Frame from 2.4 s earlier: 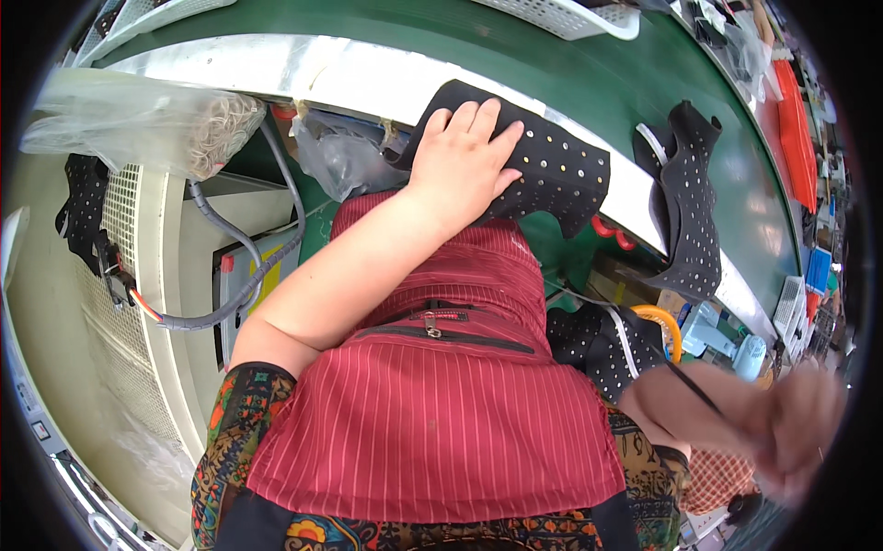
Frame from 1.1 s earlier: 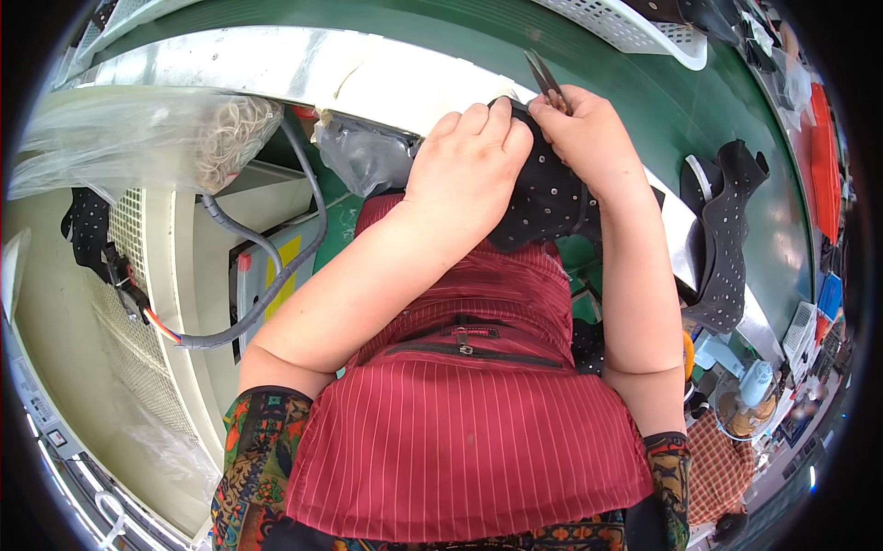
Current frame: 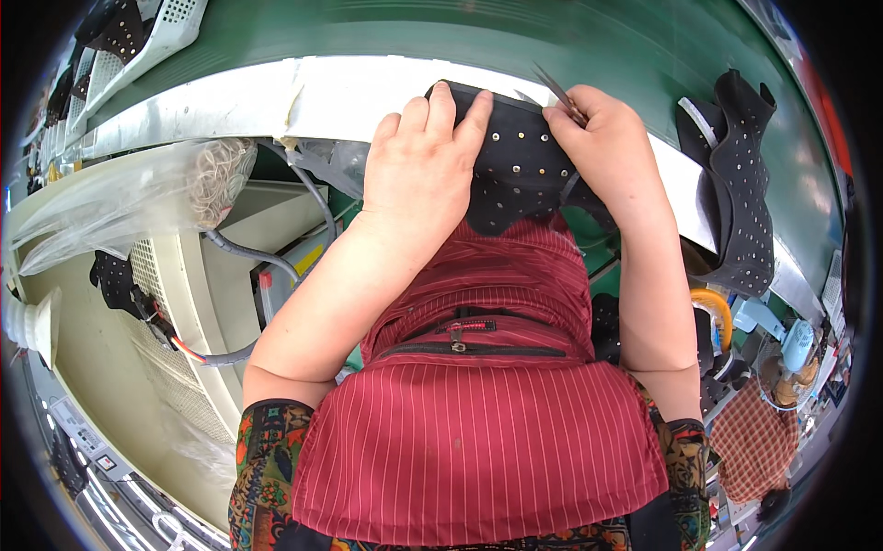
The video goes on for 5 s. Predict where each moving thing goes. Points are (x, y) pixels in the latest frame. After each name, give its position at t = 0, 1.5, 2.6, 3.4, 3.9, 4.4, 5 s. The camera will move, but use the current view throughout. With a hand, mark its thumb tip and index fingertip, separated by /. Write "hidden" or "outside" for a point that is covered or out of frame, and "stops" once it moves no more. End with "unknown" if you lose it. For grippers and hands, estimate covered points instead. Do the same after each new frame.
black studded fabric piece: (510, 154) (524, 155) (518, 163) (508, 169) (525, 170) (520, 169) (551, 188)
metal thread snips: (563, 98) (643, 139) (624, 134) (640, 168) (669, 154) (652, 142) (660, 151)
thin black binding strip: (513, 101) (574, 127) (570, 133) (533, 132) (605, 142) (603, 142) hidden
left hand: (451, 149)/(486, 96) (531, 173)/(540, 131) (528, 177)/(583, 138) (563, 191)/(580, 145) (560, 192)/(581, 142) (565, 183)/(607, 145) (612, 149)/(607, 118)
right hand: (554, 110)/(567, 115) (618, 144)/(620, 150) (611, 142)/(615, 150) (621, 181)/(620, 191) (641, 150)/(642, 160) (634, 148)/(643, 156) (636, 153)/(636, 156)

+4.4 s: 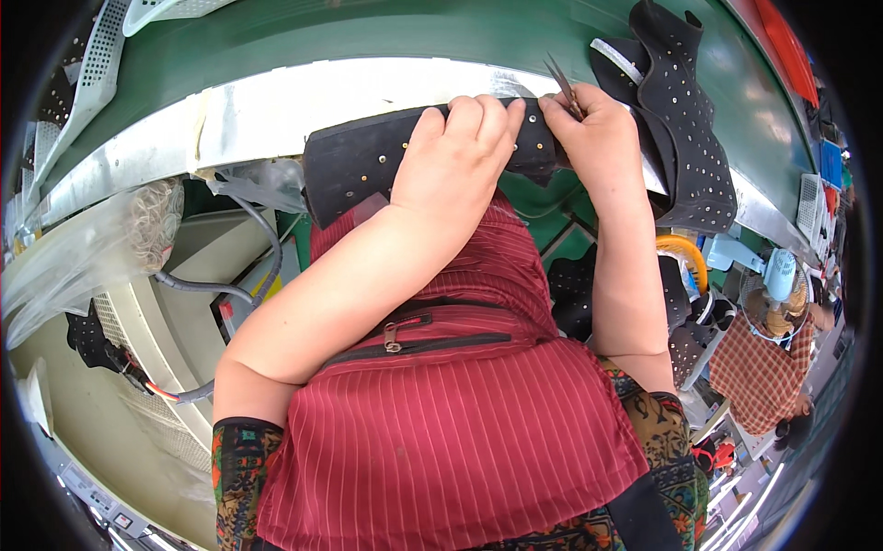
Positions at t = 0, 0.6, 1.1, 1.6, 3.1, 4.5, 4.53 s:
black studded fabric piece: (428, 149) (462, 161) (489, 209) (326, 348) (307, 379) stops
metal thread snips: (567, 91) (575, 97) (577, 157) (451, 358) (279, 333) (283, 323) (283, 321)
thin black binding strip: (510, 102) hidden hidden (367, 341) (246, 339) stops
left hand: (477, 152)/(514, 103) (518, 106)/(508, 76) (504, 179)/(500, 165) (289, 310)/(288, 302) (242, 355)/(238, 348) (247, 349)/(250, 323) (247, 348)/(250, 322)
right hand: (547, 101)/(561, 108) (547, 105)/(550, 109) (536, 175)/(541, 165) (424, 407)/(422, 386) (278, 348)/(255, 325) (266, 354)/(271, 337) (267, 352)/(273, 336)

